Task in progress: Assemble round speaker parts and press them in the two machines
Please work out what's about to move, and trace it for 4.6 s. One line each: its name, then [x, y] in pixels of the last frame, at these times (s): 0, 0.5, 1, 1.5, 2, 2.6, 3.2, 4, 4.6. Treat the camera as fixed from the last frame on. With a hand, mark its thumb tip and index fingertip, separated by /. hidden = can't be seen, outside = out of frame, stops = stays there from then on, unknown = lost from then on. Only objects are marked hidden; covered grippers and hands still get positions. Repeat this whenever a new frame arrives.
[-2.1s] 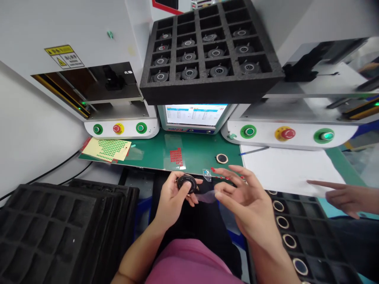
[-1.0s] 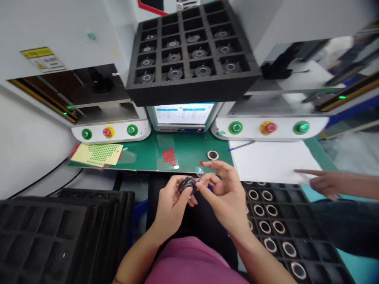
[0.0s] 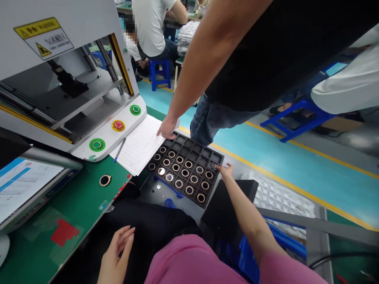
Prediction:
round black part with gold rim: [105, 181] [105, 181] [105, 181] [105, 191] [69, 251] outside outside outside outside
left hand: [132, 236]/[130, 229] [134, 241]/[133, 235] [129, 255]/[131, 247] [106, 276]/[109, 264] outside/[80, 270] outside outside outside outside
right hand: [219, 159]/[222, 159] [208, 161]/[212, 159] [190, 175]/[191, 172] [104, 194]/[98, 183] [47, 267]/[59, 228] outside outside outside outside

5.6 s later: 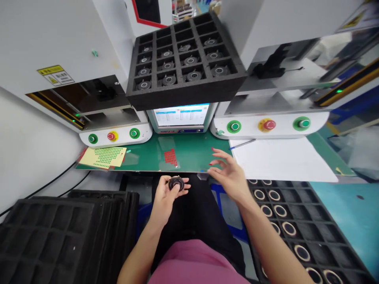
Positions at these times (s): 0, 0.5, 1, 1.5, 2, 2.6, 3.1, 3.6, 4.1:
round black part with gold rim: [176, 184] [183, 179] [186, 182] [187, 182] [249, 202] [354, 244] [340, 242] [329, 239] hidden
clear protective film with blue tab: [203, 175] [193, 187] [189, 182] [190, 182] hidden hidden hidden hidden hidden
left hand: [182, 182]/[177, 183] [171, 180]/[187, 173] [187, 183]/[189, 173] [185, 181]/[192, 174] [242, 199]/[236, 185] [224, 205]/[213, 194] [213, 202]/[205, 192] [202, 199]/[197, 190] [199, 197]/[194, 191]
right hand: [206, 170]/[209, 158] [199, 183]/[211, 168] [196, 182]/[207, 167] [195, 185]/[210, 167] [264, 205]/[267, 186] [343, 229]/[355, 234] [346, 236]/[361, 241] [328, 232]/[338, 235] [355, 231]/[360, 233]

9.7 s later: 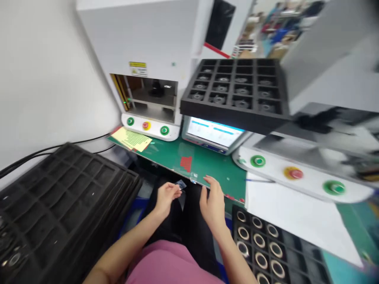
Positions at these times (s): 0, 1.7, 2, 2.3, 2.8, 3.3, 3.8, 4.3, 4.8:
round black part with gold rim: [14, 259] hidden hidden hidden [192, 216] [137, 209] [200, 204] [199, 209] [203, 221]
clear protective film with blue tab: [181, 185] [198, 175] stops
right hand: [205, 185]/[202, 178] [203, 187]/[200, 186] [204, 190]/[205, 189] [218, 193]/[219, 191] [234, 215]/[230, 214] [211, 216]/[212, 215] [222, 213]/[231, 214] [219, 209]/[233, 210] [229, 210]/[249, 214]

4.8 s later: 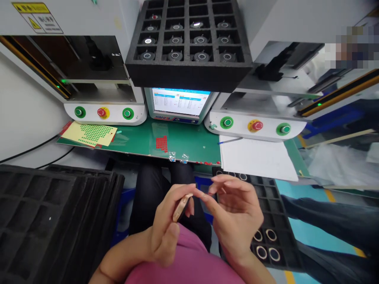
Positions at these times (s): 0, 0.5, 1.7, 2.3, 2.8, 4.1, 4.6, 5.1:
round black part with gold rim: [181, 207] [183, 208] [174, 177] [173, 181] [180, 188] [187, 186] [186, 180] [193, 187]
left hand: [177, 226]/[195, 189] [178, 222]/[200, 189] [174, 174]/[181, 161] [168, 183]/[182, 165] [174, 197]/[188, 170] [179, 189]/[203, 174] [192, 174]/[196, 176] [199, 186]/[205, 185]
right hand: [201, 191]/[221, 189] [204, 191]/[221, 189] [202, 177]/[211, 166] [183, 190]/[199, 178] [180, 191]/[197, 186] [180, 190]/[193, 180] [219, 171]/[217, 169] [201, 184]/[203, 174]

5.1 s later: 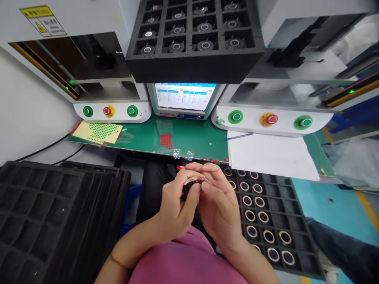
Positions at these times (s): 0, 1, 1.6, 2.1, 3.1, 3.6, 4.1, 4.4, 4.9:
round black part with gold rim: [194, 185] [201, 190] [194, 199] [202, 195] [151, 151] stops
round black part with gold rim: hidden hidden hidden hidden outside outside outside [115, 213] [159, 207]
left hand: [199, 184]/[206, 183] [205, 193]/[216, 189] [200, 199]/[213, 200] [204, 194]/[214, 191] [59, 218]/[69, 213] outside [28, 254]/outside [146, 202]/[122, 201] [152, 198]/[165, 184]
right hand: [201, 181]/[203, 172] [213, 180]/[206, 182] [205, 197]/[205, 189] [207, 180]/[204, 172] unknown

